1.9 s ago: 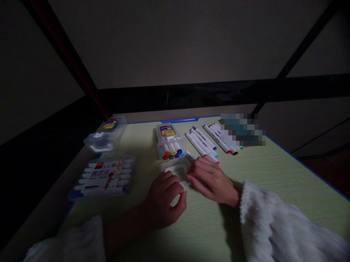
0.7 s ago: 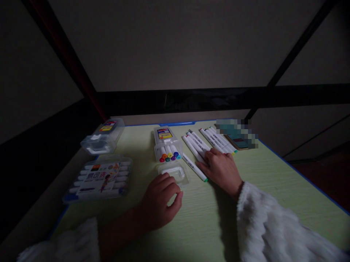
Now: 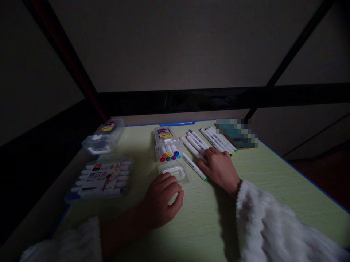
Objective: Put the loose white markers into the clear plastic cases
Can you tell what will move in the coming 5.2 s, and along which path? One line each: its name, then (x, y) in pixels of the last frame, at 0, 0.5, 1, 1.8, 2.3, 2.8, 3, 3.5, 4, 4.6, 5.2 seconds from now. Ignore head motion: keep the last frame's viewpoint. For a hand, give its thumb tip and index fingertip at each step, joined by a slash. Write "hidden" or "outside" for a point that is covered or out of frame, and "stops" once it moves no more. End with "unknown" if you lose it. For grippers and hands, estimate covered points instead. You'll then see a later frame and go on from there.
white marker with pink cap: (194, 150) (195, 151) (195, 150) (196, 147) (198, 149) (197, 154) (193, 159) (190, 165) (188, 170) (191, 174) (194, 175)
left hand: (181, 189)/(180, 200) (181, 188)/(180, 199) (181, 189)/(181, 200) (181, 189)/(181, 199) (181, 190)/(181, 199) (181, 192)/(190, 184) (182, 195)/(193, 178) (185, 198)/(191, 182) (185, 197)/(190, 186) (184, 196)/(190, 183) (182, 196)/(192, 180)
right hand: (201, 159)/(205, 161) (202, 157)/(204, 157) (201, 154)/(202, 155) (203, 153)/(205, 154) (204, 155)/(205, 155) (202, 162)/(201, 161) (200, 168)/(198, 167) (195, 177)/(190, 176) (190, 183)/(186, 181) (192, 187)/(188, 185) (195, 187)/(188, 185)

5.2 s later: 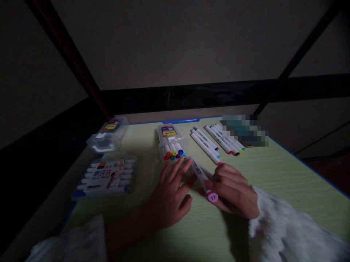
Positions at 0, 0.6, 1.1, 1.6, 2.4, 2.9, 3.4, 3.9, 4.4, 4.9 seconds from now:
white marker with pink cap: (201, 176) (203, 179) (204, 180) (206, 180) (203, 175) (203, 175) (200, 171) (194, 165) (192, 165) (191, 163)
left hand: (187, 195)/(197, 180) (187, 197)/(199, 175) (186, 197)/(199, 175) (186, 196)/(200, 176) (184, 191)/(197, 171) (183, 190)/(196, 170) (183, 190)/(195, 170) (184, 191)/(195, 180) (185, 194)/(197, 185) (185, 193)/(196, 182)
right hand: (202, 188)/(194, 186) (208, 199)/(198, 190) (209, 199)/(203, 199) (210, 194)/(207, 198) (206, 193)/(205, 199) (209, 195)/(209, 200) (206, 189)/(203, 192) (201, 182)/(193, 178) stops

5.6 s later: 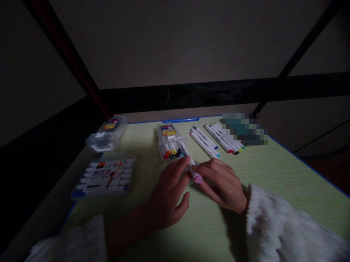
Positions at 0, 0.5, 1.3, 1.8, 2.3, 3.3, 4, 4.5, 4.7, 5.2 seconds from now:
white marker with pink cap: (189, 159) (189, 158) (189, 157) (187, 154) (185, 152) stops
left hand: (185, 191)/(196, 175) (183, 193)/(195, 178) (183, 193)/(194, 173) (183, 190)/(193, 169) (182, 189)/(193, 167) (182, 188)/(193, 166) (183, 188)/(192, 166) (183, 188)/(193, 168) stops
right hand: (197, 180)/(190, 172) (196, 179)/(192, 172) (200, 177)/(195, 173) (197, 175)/(190, 167) (195, 174)/(188, 166) (193, 173)/(186, 164) stops

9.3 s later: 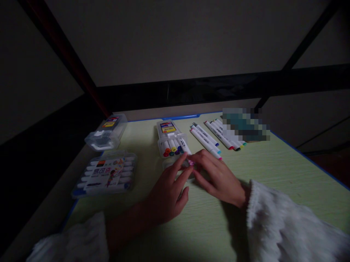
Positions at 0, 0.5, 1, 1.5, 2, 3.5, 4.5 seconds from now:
white marker with pink cap: (185, 148) (185, 148) (184, 146) (183, 144) (182, 142) stops
left hand: (185, 186)/(195, 168) (183, 184)/(195, 165) (182, 183)/(191, 161) (182, 184)/(192, 164) (182, 184)/(193, 167) (185, 185)/(194, 178) (185, 185)/(193, 180)
right hand: (194, 170)/(185, 163) (194, 170)/(185, 163) (194, 169)/(187, 159) (193, 168)/(184, 153) (193, 167)/(183, 149) (190, 162)/(183, 142) (196, 160)/(196, 160)

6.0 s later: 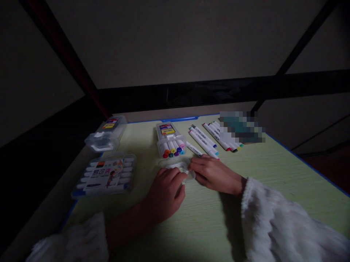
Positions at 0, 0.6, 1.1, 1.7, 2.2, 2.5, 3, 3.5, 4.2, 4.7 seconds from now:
white marker with pink cap: (179, 142) (180, 144) (181, 147) (182, 151) (184, 156) (185, 156) hidden hidden hidden hidden
narrow clear plastic case with yellow label: (170, 142) (170, 143) (172, 146) (173, 149) (174, 152) stops
left hand: (182, 183)/(188, 180) (180, 180)/(190, 176) (179, 179)/(188, 172) (179, 180)/(190, 170) (180, 181)/(193, 172) (181, 179)/(190, 169) (181, 177)/(183, 157) (179, 173)/(177, 152) (179, 172)/(177, 153) (182, 173)/(183, 157)
right hand: (194, 171)/(192, 175) (195, 173)/(192, 172) (191, 177)/(192, 172) (192, 182)/(193, 170) (193, 183)/(191, 168) (193, 181)/(193, 169) (193, 177)/(190, 164) (191, 174)/(188, 160) (189, 172)/(184, 153) (190, 174)/(181, 157)

